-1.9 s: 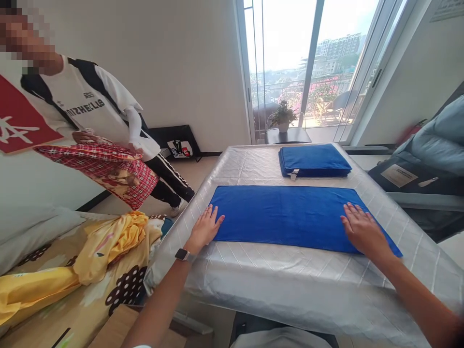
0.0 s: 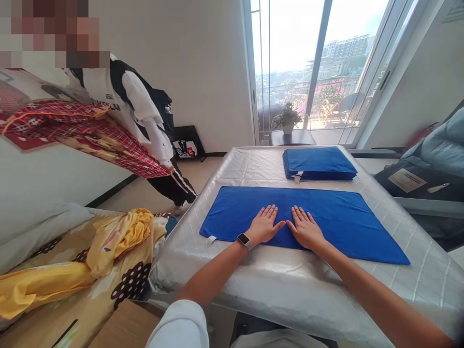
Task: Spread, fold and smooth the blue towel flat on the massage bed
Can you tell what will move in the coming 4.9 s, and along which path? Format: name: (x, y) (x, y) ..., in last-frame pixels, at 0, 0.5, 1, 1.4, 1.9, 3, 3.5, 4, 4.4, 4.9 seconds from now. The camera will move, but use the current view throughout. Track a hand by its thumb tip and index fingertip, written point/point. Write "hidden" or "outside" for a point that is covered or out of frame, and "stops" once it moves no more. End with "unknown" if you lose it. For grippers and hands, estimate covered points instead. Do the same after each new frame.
left hand: (285, 223)/(278, 209) (218, 218)/(211, 210) (295, 206)/(289, 197) (242, 202)/(234, 195) (267, 195)/(262, 188) (235, 191)/(229, 187) (287, 195)/(284, 189) (274, 195)/(273, 188) (276, 195)/(275, 188) (232, 192)/(228, 186)
right hand: (288, 222)/(291, 209) (365, 232)/(371, 220) (287, 208)/(288, 198) (338, 211)/(345, 202) (299, 199)/(299, 191) (346, 199)/(354, 193) (346, 198)/(352, 193) (344, 194)/(348, 188) (277, 197)/(280, 189) (351, 199)/(357, 190)

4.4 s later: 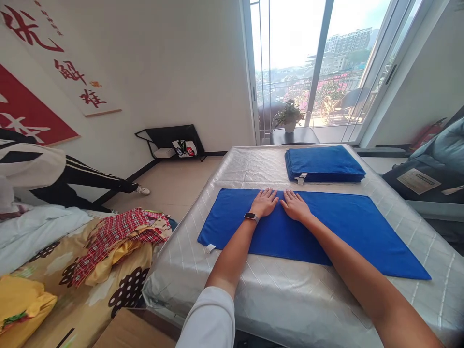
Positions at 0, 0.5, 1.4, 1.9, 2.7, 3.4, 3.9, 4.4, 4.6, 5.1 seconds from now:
left hand: (278, 199)/(277, 191) (232, 195)/(228, 189) (287, 201)/(282, 193) (233, 194)/(226, 189) (292, 201)/(289, 193) (227, 193)/(219, 189) (291, 212)/(288, 202) (225, 215)/(221, 206) (220, 212)/(214, 205) (294, 241)/(288, 222)
right hand: (279, 201)/(282, 193) (359, 203)/(366, 194) (297, 203)/(299, 194) (362, 203)/(369, 197) (293, 204)/(290, 195) (355, 206)/(363, 197) (287, 213)/(287, 202) (368, 226)/(378, 216) (374, 225)/(382, 213) (290, 238)/(291, 221)

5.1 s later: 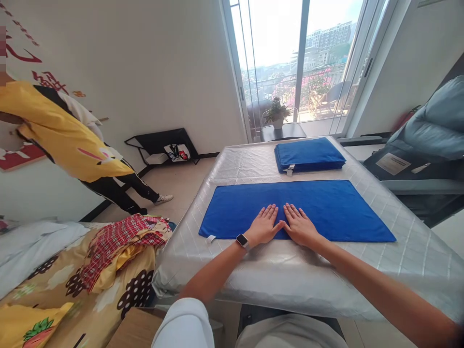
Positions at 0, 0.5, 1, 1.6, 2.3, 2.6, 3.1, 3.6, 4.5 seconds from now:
left hand: (284, 223)/(279, 208) (220, 226)/(210, 215) (275, 221)/(268, 207) (227, 221)/(217, 210) (286, 203)/(279, 193) (286, 205)/(279, 196) (229, 206)/(222, 199) (239, 193)/(231, 189) (259, 189)/(252, 184)
right hand: (282, 222)/(282, 208) (364, 229)/(373, 215) (292, 217)/(293, 203) (345, 222)/(351, 209) (283, 202)/(285, 193) (283, 207)/(285, 197) (340, 201)/(349, 193) (326, 196)/(329, 186) (306, 188)/(310, 181)

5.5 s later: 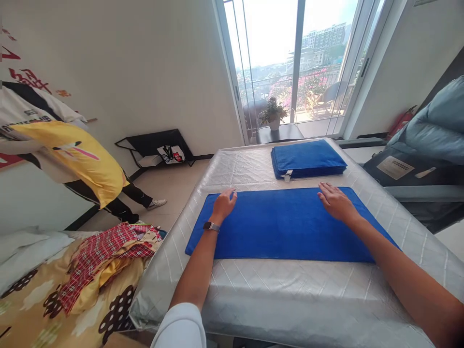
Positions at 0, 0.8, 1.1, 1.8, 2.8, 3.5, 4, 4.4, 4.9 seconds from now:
left hand: (237, 192)/(238, 187) (245, 197)/(240, 191) (224, 196)/(217, 191) (221, 195)/(214, 191) (276, 198)/(272, 190) (219, 197)/(212, 193) (260, 201)/(259, 194) (274, 220)/(268, 207) (205, 228)/(198, 219)
right hand: (319, 194)/(317, 184) (322, 194)/(327, 185) (338, 193)/(344, 186) (337, 193)/(344, 185) (279, 199)/(281, 190) (336, 193)/(341, 186) (293, 203)/(290, 192) (283, 218)/(287, 205) (371, 223)/(379, 212)

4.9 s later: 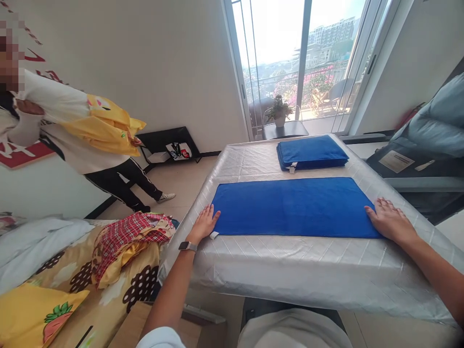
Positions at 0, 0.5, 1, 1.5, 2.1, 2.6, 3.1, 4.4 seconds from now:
left hand: (217, 213)/(211, 206) (290, 221)/(286, 206) (221, 223)/(217, 212) (221, 223)/(213, 212) (271, 215)/(267, 201) (280, 208)/(273, 197) (222, 208)/(214, 201) (264, 194)/(257, 187)
right hand: (368, 209)/(377, 200) (280, 222)/(279, 208) (358, 224)/(365, 210) (364, 223)/(372, 211) (304, 205)/(306, 194) (287, 206)/(291, 196) (350, 206)/(359, 198) (294, 195)/(298, 186)

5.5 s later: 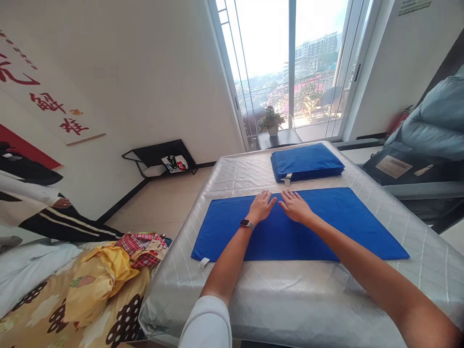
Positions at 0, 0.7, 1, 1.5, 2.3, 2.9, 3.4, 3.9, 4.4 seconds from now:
left hand: (274, 200)/(271, 193) (228, 202)/(226, 197) (220, 203)/(215, 199) (218, 199)/(219, 196) (276, 203)/(271, 195) (223, 203)/(217, 199) (229, 202)/(223, 196) (282, 201)/(278, 195) (241, 201)/(235, 196)
right hand: (281, 202)/(282, 193) (332, 195)/(336, 187) (342, 194)/(347, 187) (343, 190)/(341, 181) (285, 202)/(288, 193) (340, 194)/(348, 187) (340, 191)/(346, 186) (276, 203)/(277, 195) (321, 196)/(325, 188)

